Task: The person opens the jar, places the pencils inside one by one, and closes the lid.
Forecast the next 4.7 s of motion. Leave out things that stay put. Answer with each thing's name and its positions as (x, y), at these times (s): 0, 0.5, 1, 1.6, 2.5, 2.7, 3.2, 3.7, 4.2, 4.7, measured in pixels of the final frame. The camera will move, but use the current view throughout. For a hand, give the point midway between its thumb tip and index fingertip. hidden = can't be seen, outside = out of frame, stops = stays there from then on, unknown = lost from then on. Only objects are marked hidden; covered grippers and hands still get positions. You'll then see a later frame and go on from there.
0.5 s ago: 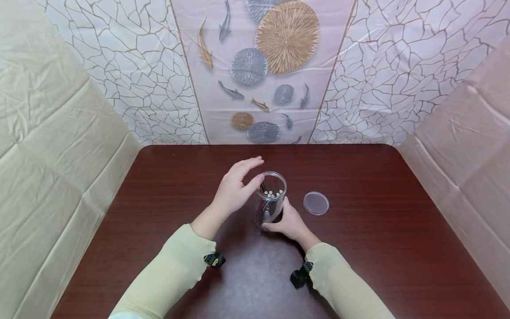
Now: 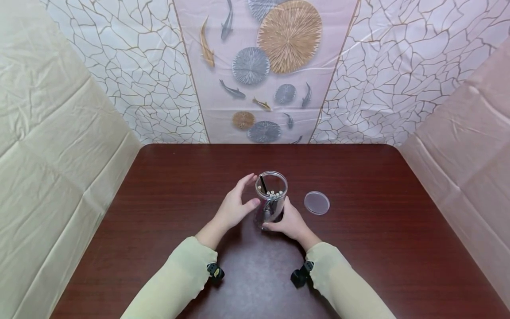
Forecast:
left hand: (262, 186) (276, 195) (277, 195) stops
right hand: (274, 209) (274, 209) (273, 209) (273, 209) (300, 202) (308, 201) (318, 201) (322, 202) (322, 203) (317, 197)

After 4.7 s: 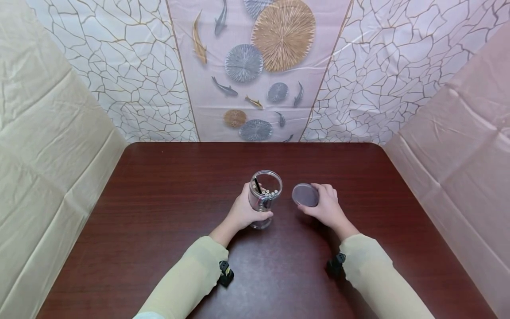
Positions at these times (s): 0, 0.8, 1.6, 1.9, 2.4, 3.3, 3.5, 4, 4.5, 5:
clear round lid: (305, 196) (301, 178) (288, 175) (276, 179) (268, 183) stops
right hand: (310, 195) (304, 178) (291, 174) (281, 178) (272, 182) (269, 183) (269, 183) (266, 182) (264, 181) (267, 178)

